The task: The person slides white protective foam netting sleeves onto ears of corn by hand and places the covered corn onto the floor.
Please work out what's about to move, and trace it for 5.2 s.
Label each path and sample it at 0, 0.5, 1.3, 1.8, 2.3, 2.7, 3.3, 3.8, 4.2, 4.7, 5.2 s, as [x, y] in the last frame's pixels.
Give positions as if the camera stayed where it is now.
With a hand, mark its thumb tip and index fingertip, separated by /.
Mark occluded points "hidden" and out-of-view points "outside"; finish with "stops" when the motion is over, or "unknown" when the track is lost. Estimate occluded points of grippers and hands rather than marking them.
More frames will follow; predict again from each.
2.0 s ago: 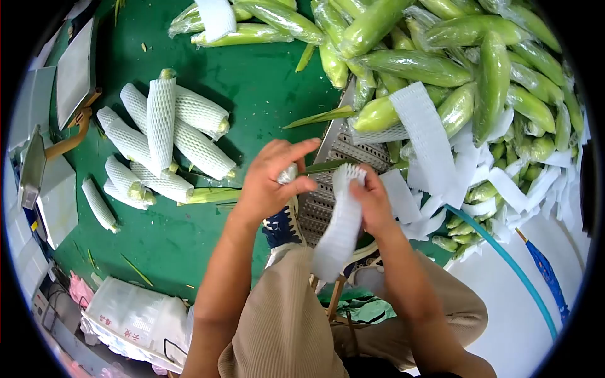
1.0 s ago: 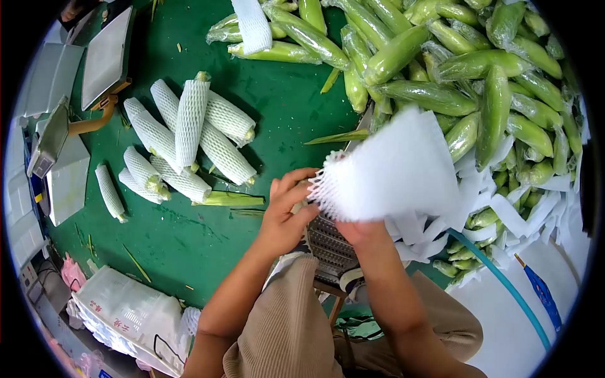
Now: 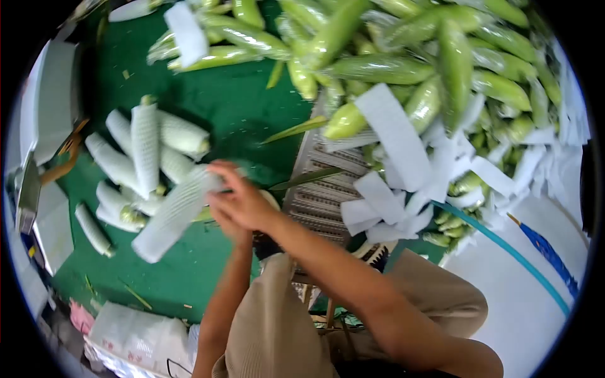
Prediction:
ear of corn in plastic wrap: [180, 212] [159, 209] stops
white foam net sleeve: [176, 215] [157, 212] stops
ear of corn in plastic wrap: [357, 116] [357, 116] [273, 150] [223, 184] [235, 160] [234, 189] [224, 164] [148, 144] stops
white foam net sleeve: [380, 197] [367, 201] [348, 231] [258, 211] [246, 257] [268, 134] [227, 165] [148, 142] stops
ear of corn in white netting: [350, 141] [350, 141] [350, 141] [350, 141] [350, 141] [350, 141] [350, 141] [350, 141] [332, 132] [294, 136] [213, 131]
ear of corn in plastic wrap: [424, 104] [424, 104] [424, 104] [424, 104] [424, 104] [424, 104] [424, 104] [424, 104] [424, 104] [424, 104] [387, 150]
white foam net sleeve: [394, 135] [394, 135] [394, 135] [394, 135] [394, 135] [394, 135] [394, 135] [394, 135] [367, 173] [356, 196] [381, 186]
left hand: [232, 201]/[230, 191] [360, 137]/[349, 97] [308, 145]/[315, 124] [247, 173]/[242, 151] [255, 178]/[250, 154] [214, 205]/[232, 171] [229, 171]/[228, 166] [270, 195]/[268, 184] [323, 158]/[334, 123] [291, 181]/[276, 156] [317, 165]/[317, 128]
right hand: [213, 197]/[212, 167] [366, 194]/[376, 180] [339, 205]/[348, 186] [265, 182]/[248, 151] [241, 171]/[255, 166] [243, 167]/[246, 141] [251, 149]/[249, 148] [278, 197]/[271, 191] [379, 204]/[383, 191] [375, 217]/[377, 208] [382, 218]/[379, 202]

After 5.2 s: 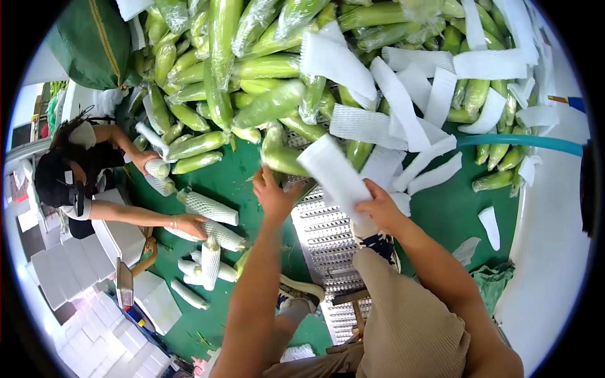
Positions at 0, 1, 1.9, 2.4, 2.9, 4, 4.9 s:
ear of corn in plastic wrap: [281, 157] [241, 241] [230, 264] [260, 266] [195, 247] [176, 244] [176, 244]
white foam net sleeve: [337, 178] [264, 273] [287, 307] [271, 258] [193, 246] [173, 245] [173, 245]
ear of corn in plastic wrap: hidden [300, 184] [300, 184] [300, 184] [300, 184] [268, 240] [261, 238]
white foam net sleeve: hidden [371, 184] [371, 184] [371, 184] [371, 184] [276, 249] [247, 260]
white foam net sleeve: hidden [338, 198] [338, 198] [338, 198] [338, 198] [306, 283] [278, 261]
left hand: [290, 187]/[262, 164] [286, 233]/[287, 218] [275, 258]/[264, 245] [262, 262]/[269, 246] [283, 239]/[279, 230] [271, 229]/[267, 226] [247, 250]/[251, 233]
right hand: [357, 207]/[351, 192] [276, 244]/[258, 238] [253, 266]/[258, 259] [279, 233]/[286, 229] [253, 242]/[253, 233] [273, 246]/[268, 228] [254, 223]/[257, 218]

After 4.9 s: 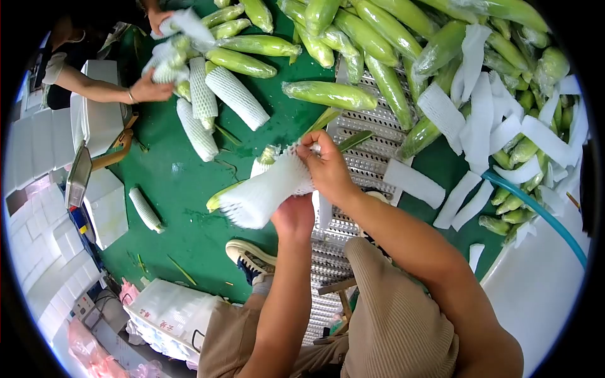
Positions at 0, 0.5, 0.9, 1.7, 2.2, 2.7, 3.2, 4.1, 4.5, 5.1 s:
ear of corn in plastic wrap: [288, 172] [238, 159] [227, 207] stops
white foam net sleeve: [265, 192] [234, 159] [224, 210] stops
ear of corn in plastic wrap: [331, 94] [331, 94] [331, 94] [341, 121] [330, 120] [320, 143] [312, 125] [259, 126] [177, 191] [177, 191]
white foam net sleeve: [324, 210] [324, 210] [324, 210] [384, 179] [376, 148] [326, 148] [329, 107] [254, 122] [175, 189] [175, 189]
ear of corn in plastic wrap: [419, 137] [419, 137] [419, 137] [419, 137] [419, 137] [419, 137] [419, 137] [419, 137] [419, 137] [380, 140]
white foam net sleeve: [414, 183] [414, 183] [414, 183] [414, 183] [414, 183] [414, 183] [414, 183] [414, 183] [438, 187] [421, 174]
left hand: [270, 179]/[282, 161] [281, 170]/[284, 164] [296, 143]/[292, 121] [359, 116]/[363, 104] [319, 123]/[331, 110] [312, 135]/[313, 126] [321, 112]/[290, 94] [282, 139]/[276, 127] [319, 130]/[309, 112] [386, 160]/[375, 147]
right hand: [298, 149]/[302, 145] [286, 163]/[277, 155] [331, 175]/[326, 154] [394, 144]/[392, 121] [363, 112]/[360, 101] [340, 128]/[345, 116] [332, 138]/[334, 127] [323, 181]/[336, 136] [397, 187]/[395, 181] [412, 170]/[423, 157]

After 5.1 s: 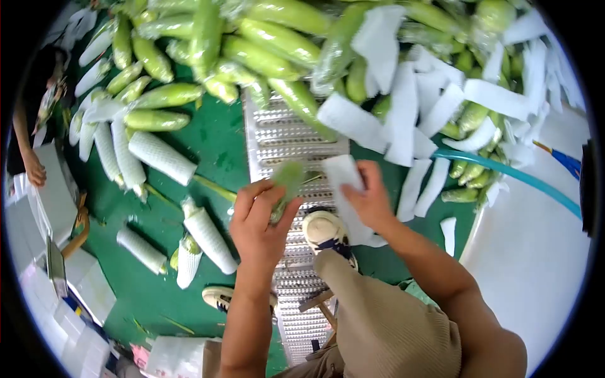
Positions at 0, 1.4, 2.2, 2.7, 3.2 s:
ear of corn in plastic wrap: [284, 186] [248, 203] [185, 173] [177, 192] [177, 192]
white foam net sleeve: [348, 197] [263, 189] [181, 173] [174, 196] [174, 196]
ear of corn in plastic wrap: [302, 107] [302, 107] [302, 107] [291, 97] [247, 183]
white foam net sleeve: [354, 123] [354, 123] [354, 123] [344, 115] [335, 132]
left hand: [299, 201]/[282, 194] [235, 208]/[245, 197] [228, 194]/[223, 193] [321, 125]/[320, 125] [273, 167]/[266, 162]
right hand: [344, 186]/[352, 168] [275, 159]/[265, 147] [228, 182]/[222, 181] [356, 134]/[361, 119] [359, 154]/[351, 123]

